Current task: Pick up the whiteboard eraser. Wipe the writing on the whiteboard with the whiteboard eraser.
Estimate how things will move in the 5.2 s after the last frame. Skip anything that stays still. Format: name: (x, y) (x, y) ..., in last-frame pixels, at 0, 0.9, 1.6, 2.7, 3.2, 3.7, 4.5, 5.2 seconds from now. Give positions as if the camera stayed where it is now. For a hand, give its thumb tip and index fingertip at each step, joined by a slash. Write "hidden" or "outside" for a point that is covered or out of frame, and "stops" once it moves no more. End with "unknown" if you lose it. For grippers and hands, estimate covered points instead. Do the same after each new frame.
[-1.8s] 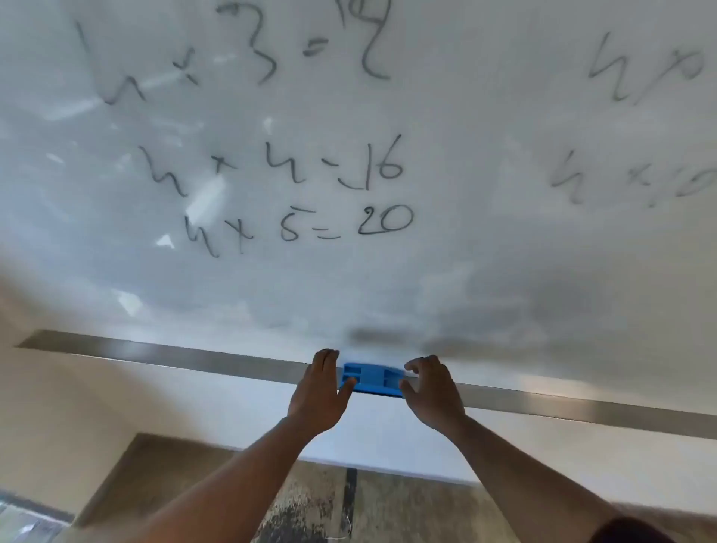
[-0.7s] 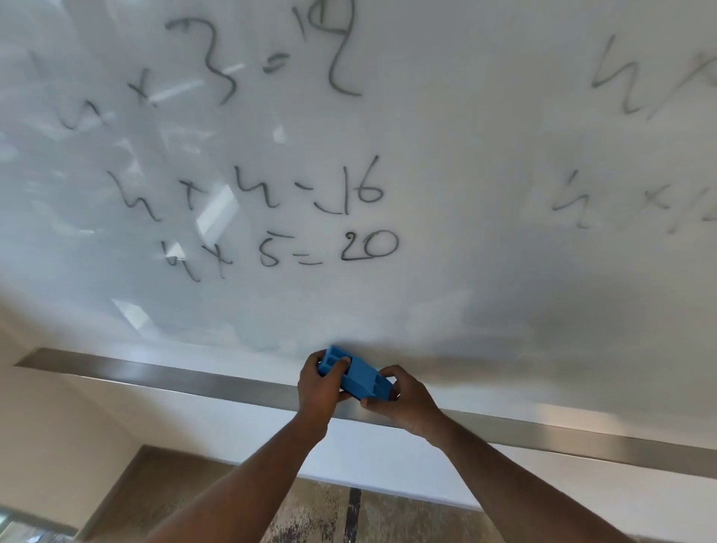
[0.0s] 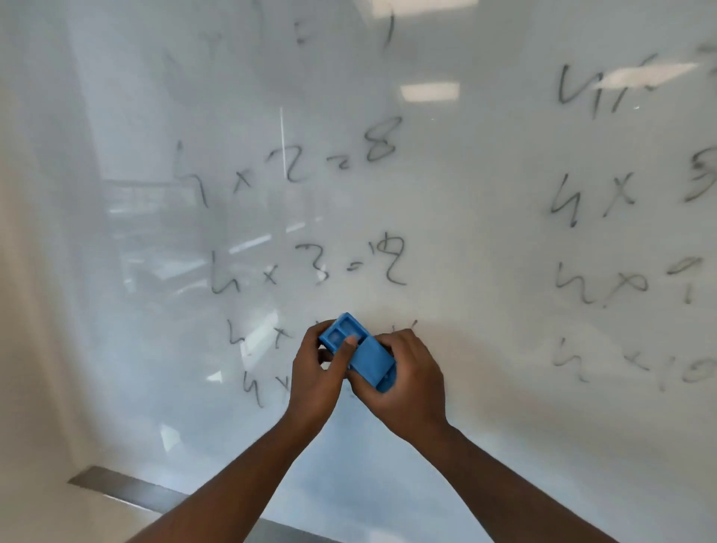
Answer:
blue whiteboard eraser: (360, 353) (328, 80) outside (230, 8) (174, 45) (138, 35) (183, 163) (216, 120)
left hand: (348, 335)/(341, 325) (247, 132)/(233, 87) (249, 142)/(234, 97) (164, 139)/(142, 99) (160, 143)/(138, 99) (149, 167)/(125, 121) (137, 188)/(116, 148) (160, 205)/(143, 165)
right hand: (349, 372)/(375, 345) (325, 111)/(355, 69) (366, 9)/outside (233, 50)/(256, 12) (180, 66)/(200, 30) (150, 69)/(165, 32) (190, 158)/(202, 125) (219, 133)/(242, 102)

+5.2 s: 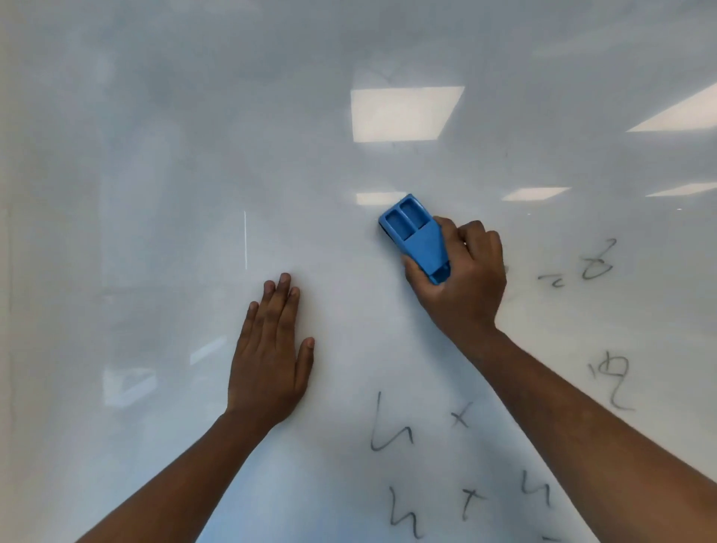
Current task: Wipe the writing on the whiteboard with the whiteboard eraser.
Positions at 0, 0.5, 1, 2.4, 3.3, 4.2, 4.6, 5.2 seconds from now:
blue whiteboard eraser: (418, 238) (486, 227) (554, 200) (484, 395) (375, 403) (424, 434) outside outside
left hand: (301, 335)/(287, 286) (346, 336)/(333, 287) (409, 315)/(393, 266) (364, 365)/(348, 311) (311, 402)/(302, 350) (324, 494)/(320, 441) (324, 497)/(322, 450) (346, 484)/(354, 437)
right hand: (414, 251)/(446, 221) (473, 250)/(505, 220) (542, 219)/(576, 194) (483, 398)/(490, 353) (384, 432)/(397, 390) (427, 447)/(442, 407) outside outside/(507, 531)

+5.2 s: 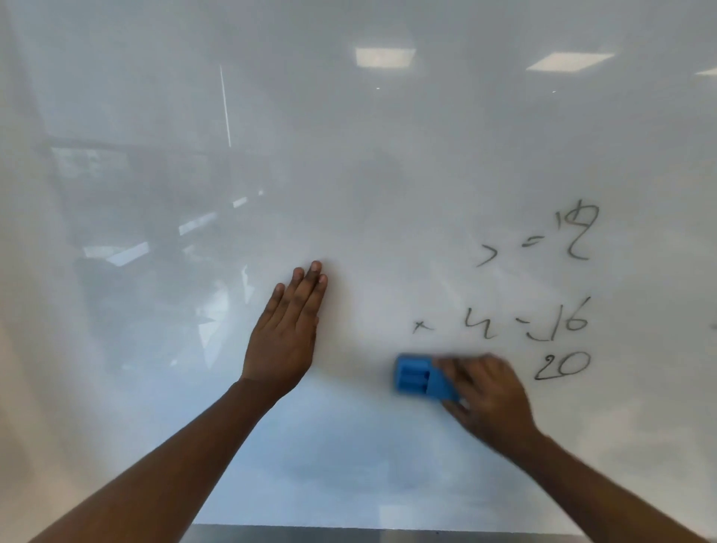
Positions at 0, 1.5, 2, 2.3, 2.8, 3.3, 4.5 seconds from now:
blue whiteboard eraser: (432, 378) (508, 290) (491, 323) (602, 186) (568, 267) (538, 356) (594, 337)
left hand: (304, 312)/(311, 273) (399, 243)/(403, 197) (397, 257)/(399, 211) (392, 271)/(393, 224) (391, 294)/(386, 247) (392, 297)/(389, 249) (447, 302)/(452, 256)
right hand: (440, 381)/(443, 353) (518, 286)/(548, 250) (492, 329)/(512, 297) (560, 218)/(609, 187) (562, 281)/(599, 250) (552, 354)/(560, 322) (582, 355)/(611, 328)

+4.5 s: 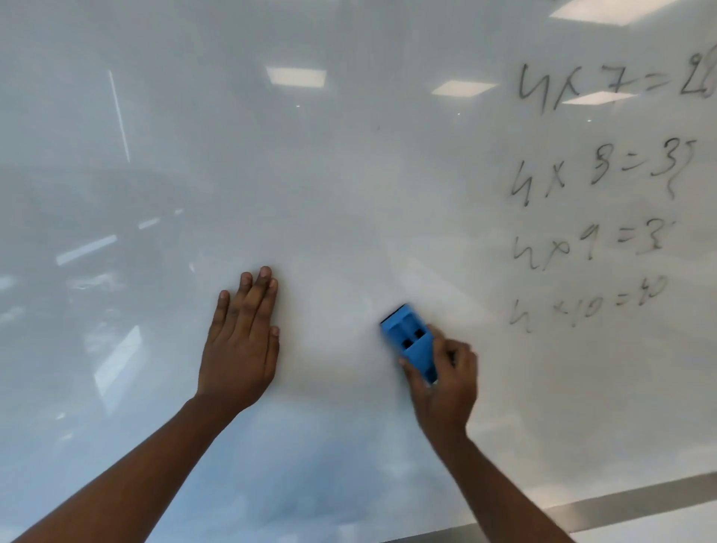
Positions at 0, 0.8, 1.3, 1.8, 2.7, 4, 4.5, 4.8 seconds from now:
blue whiteboard eraser: (412, 343) (378, 268) (397, 165) (475, 74) outside outside outside outside
left hand: (266, 324)/(263, 278) (289, 264)/(268, 206) (351, 222)/(340, 155) (382, 192)/(368, 129) (453, 104)/(443, 31) (460, 100)/(447, 30) (485, 98)/(479, 27) (498, 97)/(480, 32)
right hand: (401, 361)/(427, 333) (397, 276)/(409, 229) (407, 184)/(422, 135) (503, 81)/(509, 23) outside outside outside outside

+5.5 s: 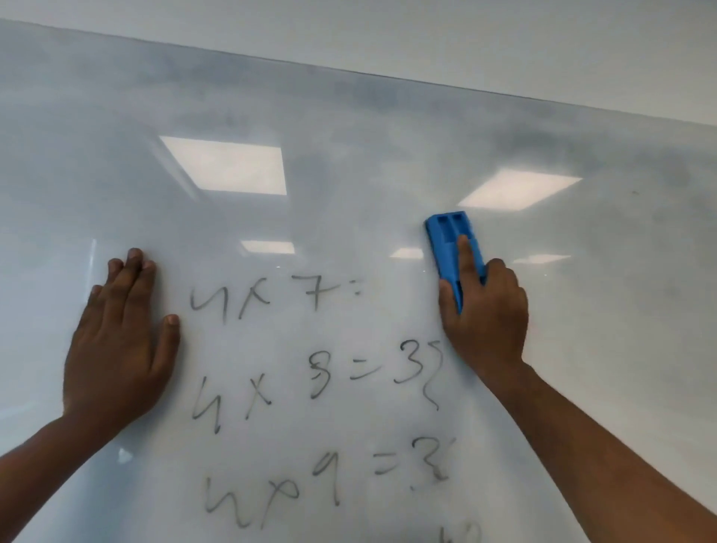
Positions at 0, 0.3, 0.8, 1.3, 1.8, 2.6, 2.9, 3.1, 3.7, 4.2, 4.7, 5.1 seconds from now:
blue whiteboard eraser: (457, 259) (358, 304) (367, 245) (245, 254) (197, 447) (280, 444) (359, 415) (467, 361) outside (281, 489) (300, 431) (243, 506)
left hand: (167, 316)/(143, 261) (158, 338)/(141, 279) (129, 354)/(113, 291) (107, 381)/(86, 317) (98, 385)/(79, 322) (152, 468)/(159, 401) (153, 477)/(158, 411) (160, 489)/(159, 423) (147, 524)/(145, 457) (134, 527)/(128, 457) (115, 537)/(120, 471) (110, 539)/(116, 473)
right hand: (448, 275)/(469, 235) (381, 312)/(392, 266) (356, 264)/(380, 221) (226, 308)/(233, 254) (222, 456)/(195, 412) (304, 457)/(294, 408) (366, 447)/(377, 398) (446, 387)/(481, 351) outside/(337, 497) (310, 498)/(297, 451) (272, 490)/(278, 435) outside/(222, 523)

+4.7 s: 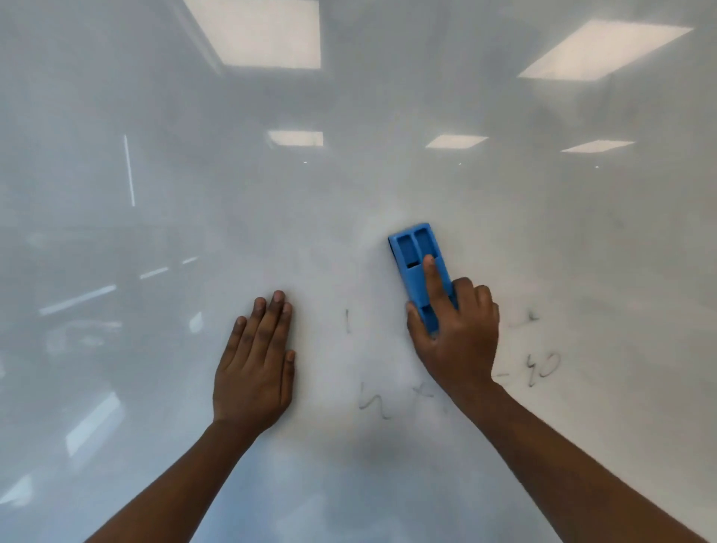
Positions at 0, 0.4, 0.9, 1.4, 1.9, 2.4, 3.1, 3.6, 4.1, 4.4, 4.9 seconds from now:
blue whiteboard eraser: (423, 274) (377, 329) (386, 411) (415, 452) (463, 404) (550, 343) (520, 400) (389, 160) (340, 343) (351, 243) (400, 311)
left hand: (282, 347)/(277, 302) (279, 347)/(276, 303) (292, 360)/(288, 315) (320, 364)/(308, 318) (387, 358)/(380, 312) (386, 364)/(379, 317) (385, 378)/(373, 330) (235, 290)/(203, 234) (182, 353)/(167, 305) (181, 355)/(166, 309) (237, 375)/(236, 328)
right hand: (399, 319)/(407, 276) (377, 375)/(368, 337) (401, 430)/(382, 394) (443, 446)/(420, 412) (486, 414)/(475, 377) (556, 363)/(587, 324) (504, 421)/(532, 378) (362, 196)/(389, 136) (354, 363)/(341, 320) (357, 294)/(350, 247) (433, 315)/(400, 292)

